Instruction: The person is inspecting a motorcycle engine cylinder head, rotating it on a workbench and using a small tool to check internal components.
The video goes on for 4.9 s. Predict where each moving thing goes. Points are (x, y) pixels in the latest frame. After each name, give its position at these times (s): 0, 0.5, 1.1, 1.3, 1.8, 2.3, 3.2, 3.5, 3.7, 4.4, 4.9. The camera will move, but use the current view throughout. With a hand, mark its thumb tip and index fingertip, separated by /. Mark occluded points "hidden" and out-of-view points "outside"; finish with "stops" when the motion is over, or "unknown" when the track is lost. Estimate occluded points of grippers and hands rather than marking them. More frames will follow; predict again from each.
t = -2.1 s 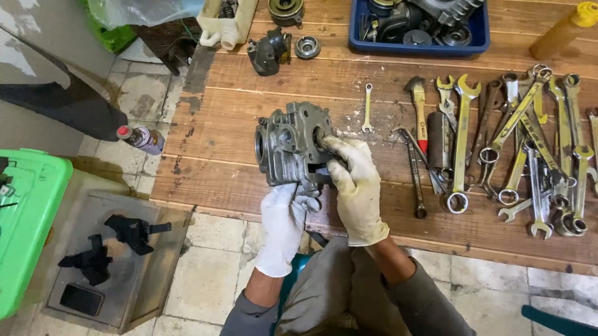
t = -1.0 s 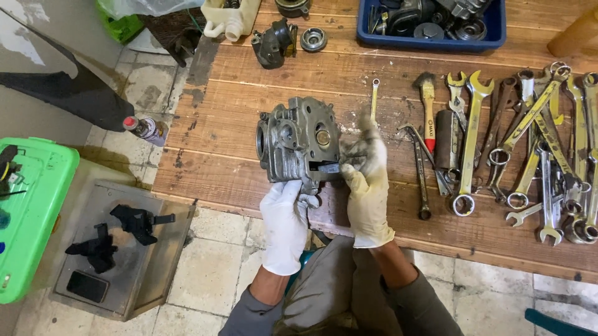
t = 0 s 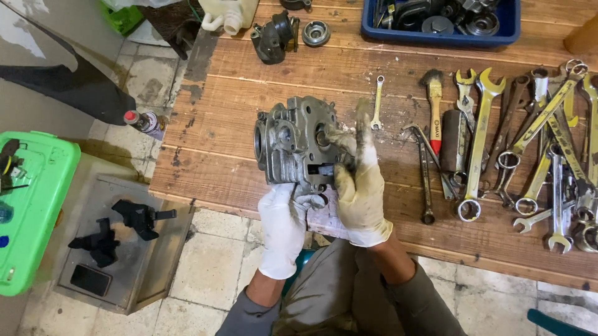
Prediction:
left hand: (299, 182)/(300, 187) (302, 180)/(297, 186) (297, 178)/(296, 183) (296, 181)/(298, 183) (300, 181)/(293, 182) (288, 184)/(289, 185) (292, 182)/(291, 183) (299, 177)/(297, 179) (296, 181)/(297, 184) (297, 180)/(296, 180) (310, 189)/(306, 184)
right hand: (340, 164)/(363, 121) (329, 170)/(346, 126) (326, 165)/(328, 130) (322, 166)/(328, 130) (326, 169)/(344, 134) (328, 172)/(349, 139) (332, 173)/(350, 142) stops

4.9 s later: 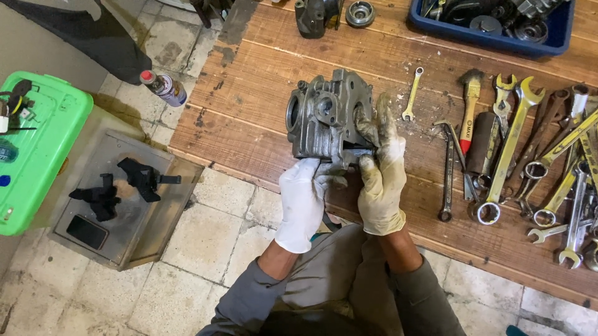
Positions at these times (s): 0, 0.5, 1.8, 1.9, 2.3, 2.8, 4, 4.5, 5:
left hand: (334, 167)/(331, 161) (323, 159)/(322, 158) (328, 155)/(325, 154) (324, 155)/(323, 155) (324, 156)/(324, 156) (322, 157)/(323, 159) (316, 161)/(317, 162) (325, 154)/(324, 154) (323, 163)/(324, 162)

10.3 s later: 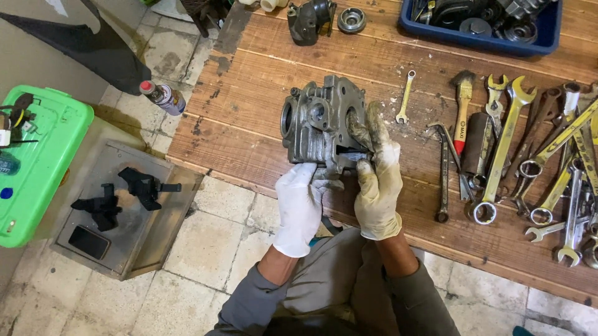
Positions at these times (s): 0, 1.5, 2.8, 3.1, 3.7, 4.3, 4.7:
dark slim ring wrench: (444, 175) (444, 175) (444, 175) (445, 179) (441, 203) (405, 205) (384, 185)
left hand: (324, 178)/(322, 167) (315, 163)/(315, 163) (308, 159)/(281, 114) (303, 161)/(284, 121) (317, 176)/(299, 137) stops
right hand: (366, 159)/(380, 126) (365, 160)/(380, 125) (453, 193)/(475, 157) (435, 199)/(458, 162) (460, 214)/(456, 188) (427, 218)/(408, 194) (419, 195)/(393, 182)

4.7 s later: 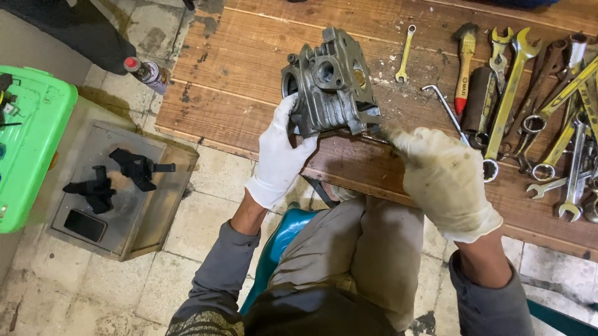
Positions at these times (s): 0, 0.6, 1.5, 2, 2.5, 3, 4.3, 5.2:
dark slim ring wrench: (385, 142) (379, 132) (379, 134) (372, 145) (384, 135) (384, 134) (381, 134) (379, 131)
right hand: (421, 150)/(393, 138) (419, 139)/(392, 123) (411, 141)/(400, 133) (386, 151)/(386, 147) (434, 157)/(418, 147) (429, 154)/(404, 132) (437, 156)/(413, 161) (421, 129)/(407, 127)

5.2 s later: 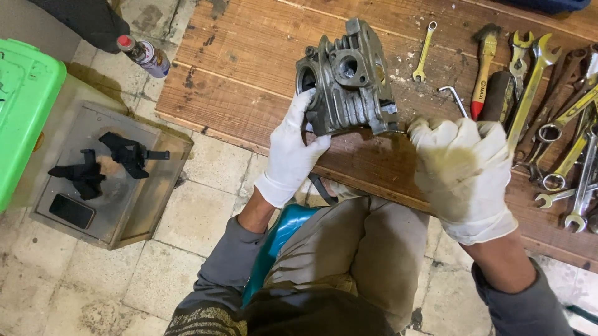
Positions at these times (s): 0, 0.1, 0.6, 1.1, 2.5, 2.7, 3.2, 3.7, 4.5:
grey finned cylinder head: (344, 80) (344, 80) (347, 80) (347, 79) (360, 41) (364, 36) (362, 38) stops
dark slim ring wrench: (400, 133) (397, 136) (407, 150) (400, 135) (399, 98) (397, 97) (395, 105) (408, 89) (386, 120)
left hand: (324, 138)/(313, 92) (324, 138)/(313, 92) (325, 133)/(312, 92) (324, 132)/(312, 91) (337, 78)/(320, 40) (340, 72)/(322, 30) (345, 71)/(324, 39) stops
right hand: (445, 133)/(430, 130) (441, 149)/(428, 146) (424, 166)/(419, 149) (449, 152)/(433, 155) (417, 108)/(413, 104) (409, 105)/(405, 101) (400, 116)/(401, 109) (464, 98)/(451, 118) (392, 133)/(394, 125)

